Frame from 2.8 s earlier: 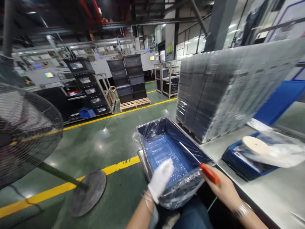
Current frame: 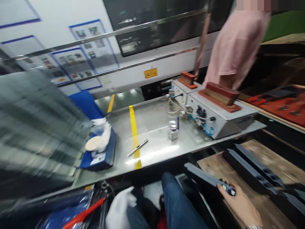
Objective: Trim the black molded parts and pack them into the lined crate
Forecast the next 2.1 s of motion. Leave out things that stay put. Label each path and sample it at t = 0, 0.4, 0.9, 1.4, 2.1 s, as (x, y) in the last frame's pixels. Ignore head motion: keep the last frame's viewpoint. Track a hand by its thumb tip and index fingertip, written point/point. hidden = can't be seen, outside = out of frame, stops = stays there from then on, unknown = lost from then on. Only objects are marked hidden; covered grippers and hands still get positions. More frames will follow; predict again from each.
black molded part: (210, 181) (138, 221) outside (124, 221) outside
metal trimming knife: (138, 148) (138, 148) (143, 148) (137, 208) outside
right hand: (216, 181)/(220, 183) (144, 171)/(145, 165) (142, 153)/(148, 156) (147, 207)/(146, 209) (148, 223)/outside

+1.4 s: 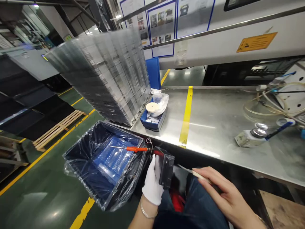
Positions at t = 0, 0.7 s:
black molded part: (164, 169) (158, 171)
metal trimming knife: (193, 172) (198, 193)
left hand: (163, 170)/(155, 156) (147, 157)/(155, 155)
right hand: (201, 179)/(196, 178) (204, 191)/(196, 193)

